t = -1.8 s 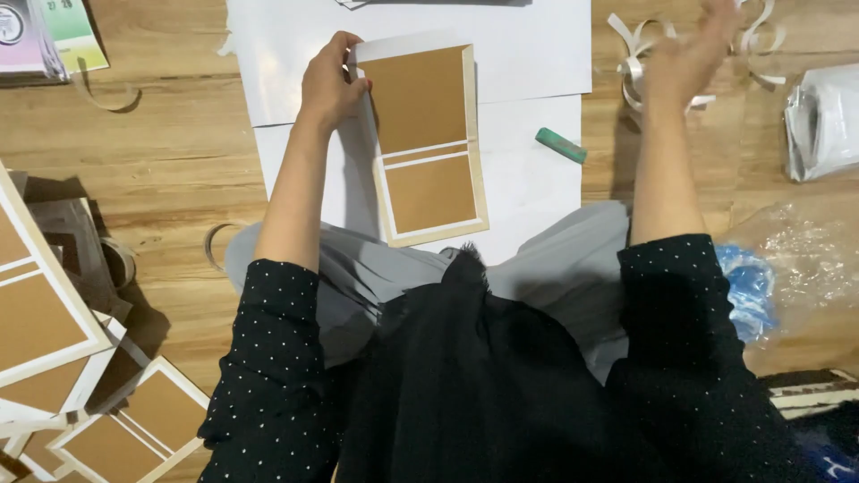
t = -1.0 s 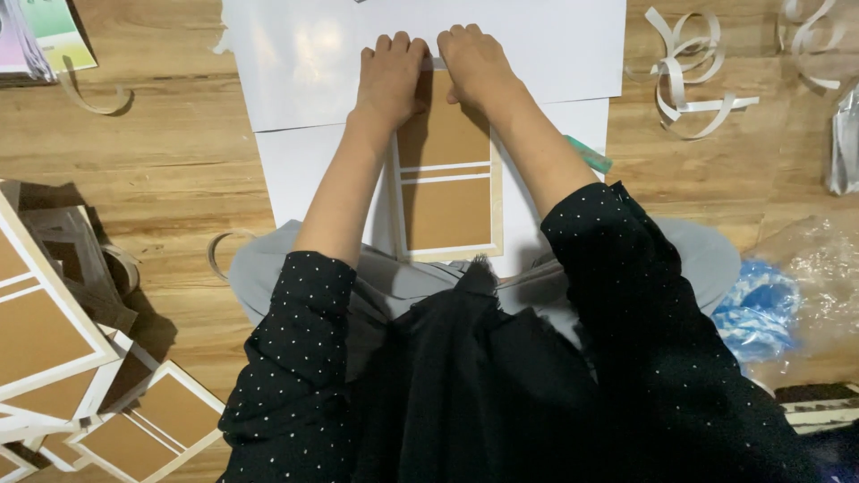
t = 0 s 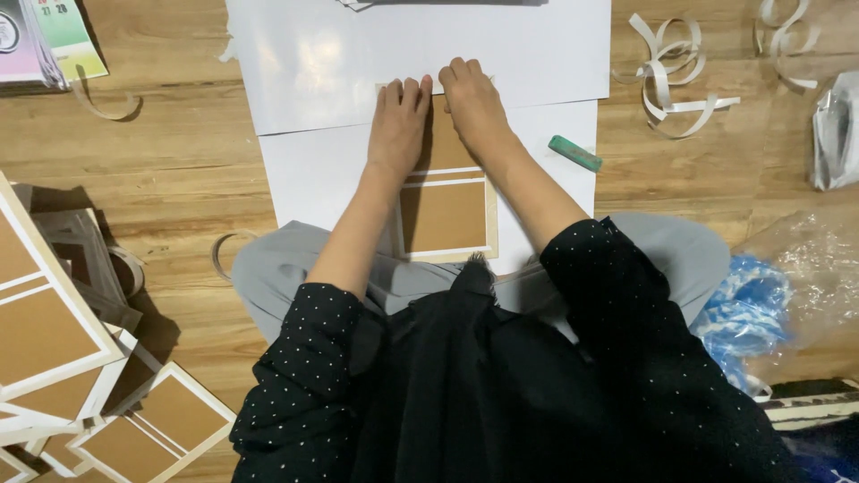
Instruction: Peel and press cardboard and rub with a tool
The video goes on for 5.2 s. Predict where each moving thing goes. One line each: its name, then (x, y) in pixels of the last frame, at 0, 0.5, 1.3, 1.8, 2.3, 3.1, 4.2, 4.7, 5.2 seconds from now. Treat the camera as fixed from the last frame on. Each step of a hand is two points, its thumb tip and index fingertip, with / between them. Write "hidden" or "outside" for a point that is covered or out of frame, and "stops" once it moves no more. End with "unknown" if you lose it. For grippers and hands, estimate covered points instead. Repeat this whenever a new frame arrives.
brown cardboard cover with cream edges: (440, 170) (437, 170) (437, 163) (457, 163) (407, 117) (400, 95) (401, 103) (373, 91) (385, 110)
small green rubbing tool: (574, 153) (574, 153) (574, 153) (574, 153) (579, 139) (488, 68) (529, 180) (510, 197) (570, 140)
left hand: (414, 122)/(426, 77) (409, 113)/(402, 80) (382, 124)/(375, 80) (407, 171)/(399, 159) (397, 91)/(390, 46) (446, 141)/(426, 72) (338, 142)/(291, 138) (279, 125)/(254, 117) unknown
right hand: (467, 98)/(451, 90) (461, 111)/(449, 79) (494, 107)/(480, 64) (520, 75)/(517, 82) (563, 129)/(570, 120) (504, 79)/(505, 67) (519, 155)/(522, 131) (509, 218)/(509, 173) (564, 145)/(569, 135)

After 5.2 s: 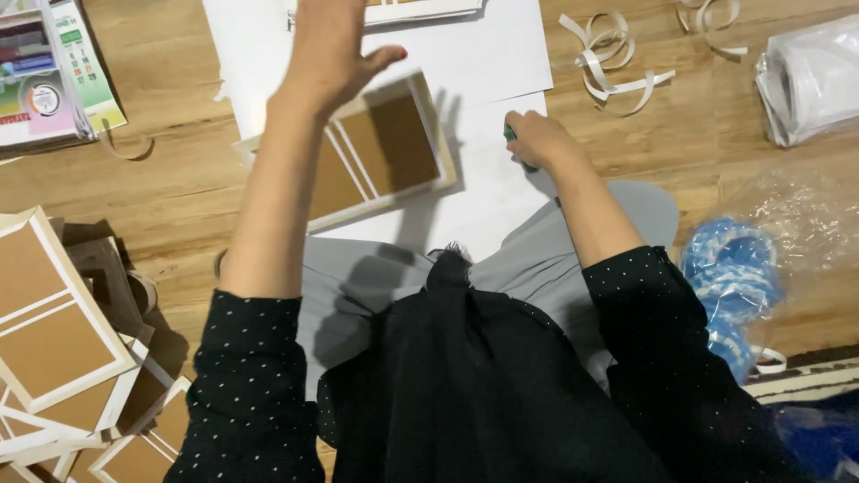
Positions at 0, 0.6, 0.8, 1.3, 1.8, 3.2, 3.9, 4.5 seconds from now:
brown cardboard cover with cream edges: (347, 134) (362, 142) (361, 142) (356, 146) (360, 158) (372, 136) outside (44, 257)
small green rubbing tool: (517, 142) (438, 165) (437, 114) (445, 82) (505, 96) (505, 96) (477, 112) (505, 116)
right hand: (511, 147)/(516, 138) (455, 163)/(441, 162) (449, 120)/(442, 104) (449, 93)/(454, 83) (454, 136)/(459, 141) (461, 121)/(469, 109) (473, 119)/(469, 96) (506, 130)/(521, 113)

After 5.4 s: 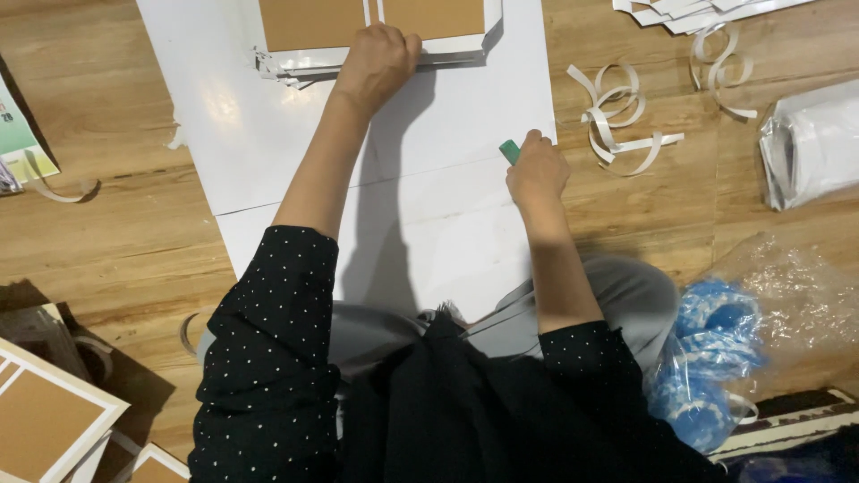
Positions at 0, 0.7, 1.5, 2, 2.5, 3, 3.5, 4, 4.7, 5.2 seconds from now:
brown cardboard cover with white flaps: (373, 16) (360, 169) (364, 200) (375, 207) (400, 218) (403, 225) (383, 214) (400, 208) (402, 193) (399, 183)
small green rubbing tool: (513, 153) (509, 149) (509, 149) (492, 138) (564, 133) stops
white tape backing strip: hidden hidden hidden hidden hidden (397, 161) (481, 86) (615, 54) stops
left hand: (377, 47)/(391, 53) (391, 229)/(397, 218) (361, 206)/(317, 156) (286, 187)/(280, 179) (317, 188)/(313, 182) (323, 194)/(315, 190) (298, 191)/(294, 177) (306, 187)/(301, 173) (375, 178)/(368, 140) (373, 181)/(384, 134)
right hand: (516, 171)/(531, 149) (453, 167)/(464, 159) (443, 164)/(452, 146) (484, 148)/(492, 130) (404, 151)/(401, 146) (348, 169)/(338, 178) (516, 78)/(513, 72) (464, 140)/(456, 84) (429, 156)/(413, 134) (416, 152)/(399, 134)

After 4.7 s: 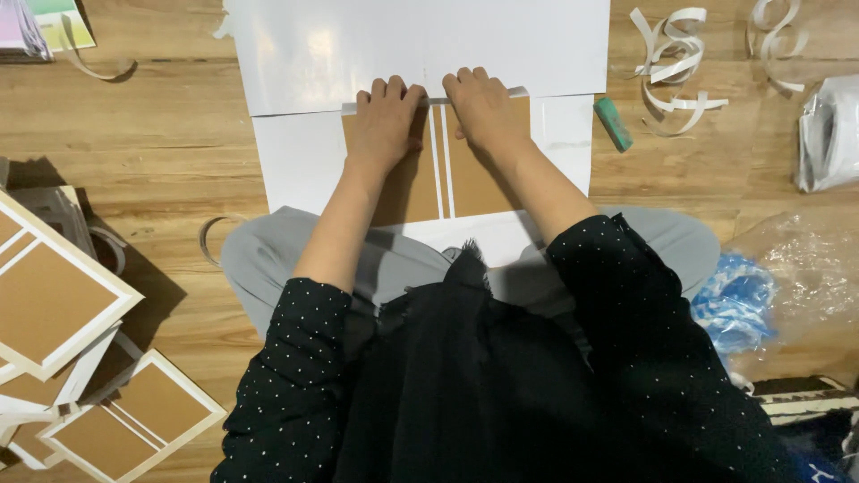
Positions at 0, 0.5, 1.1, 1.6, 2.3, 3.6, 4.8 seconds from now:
brown cardboard cover with white flaps: (440, 158) (441, 147) (440, 147) (438, 150) (437, 158) (413, 80) (447, 152)
left hand: (415, 140)/(415, 99) (414, 142)/(434, 94) (366, 133)/(360, 97) (354, 144)/(345, 108) (440, 135)/(439, 106) (381, 134)/(374, 131) (356, 121)/(347, 105)
right hand: (471, 125)/(461, 99) (461, 117)/(447, 97) (492, 116)/(493, 85) (506, 120)/(514, 83) (504, 131)/(513, 115) (525, 88)/(503, 98) (368, 103)/(365, 116)

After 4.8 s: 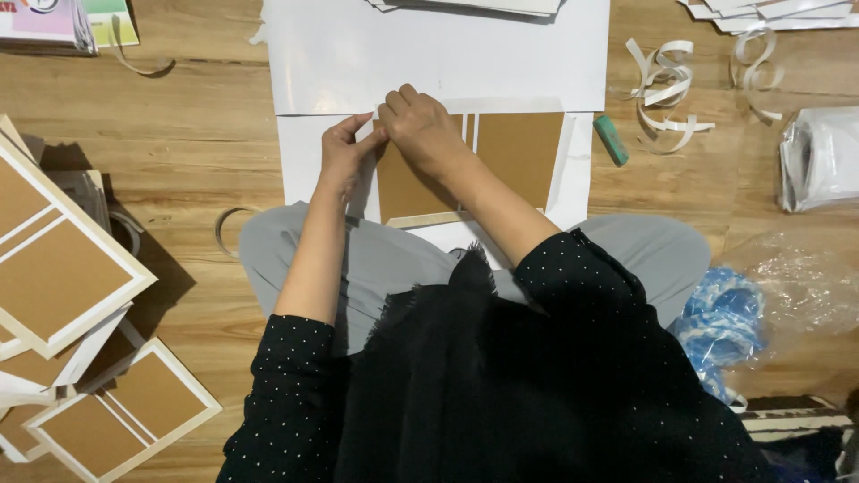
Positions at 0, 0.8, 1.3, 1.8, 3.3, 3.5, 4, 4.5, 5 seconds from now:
brown cardboard cover with white flaps: (468, 164) (453, 162) (463, 156) (456, 160) (452, 151) (451, 152) (437, 177) (439, 179) (443, 114)
white tape backing strip: (472, 106) (638, 78) (692, 73) stops
left hand: (387, 131)/(379, 117) (368, 133)/(369, 118) (381, 129)/(381, 107) (438, 149)/(439, 102) (375, 143)/(367, 110) (372, 147)/(365, 117) (371, 146)/(366, 105) (369, 129)/(344, 81) (468, 154)/(464, 103)
right hand: (399, 115)/(396, 126) (723, 75)/(723, 66) (489, 144)/(486, 83) (492, 138)/(487, 107) (525, 128)/(527, 90) (525, 121)/(526, 92) (485, 133)/(501, 140) (492, 156)/(490, 148) (517, 136)/(521, 137)

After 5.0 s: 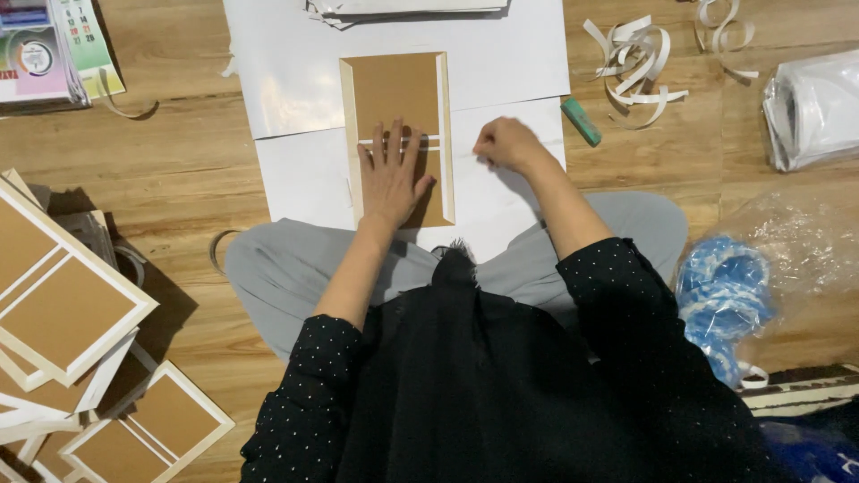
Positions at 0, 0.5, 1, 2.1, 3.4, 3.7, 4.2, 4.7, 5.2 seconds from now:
brown cardboard cover with white flaps: (399, 141) (397, 137) (395, 136) (395, 136) (394, 148) (394, 121) (373, 120) (386, 130) (394, 116)
small green rubbing tool: (581, 121) (588, 100) (536, 108) (426, 105) (500, 234) (500, 234) (500, 234) (493, 217) (432, 169)
left hand: (429, 175)/(416, 128) (425, 199)/(419, 132) (422, 201)/(408, 123) (413, 197)/(406, 125) (356, 173)/(344, 170) (340, 135)/(347, 121) (396, 103)/(425, 70) (410, 209)/(407, 145) (398, 195)/(412, 138)
right hand: (481, 151)/(484, 151) (587, 120)/(606, 99) (558, 100)/(563, 100) (448, 108)/(442, 106) (453, 193)/(448, 178) (452, 146)/(456, 100) (462, 166)/(462, 165) (510, 218)/(503, 209) (453, 168)/(443, 162)

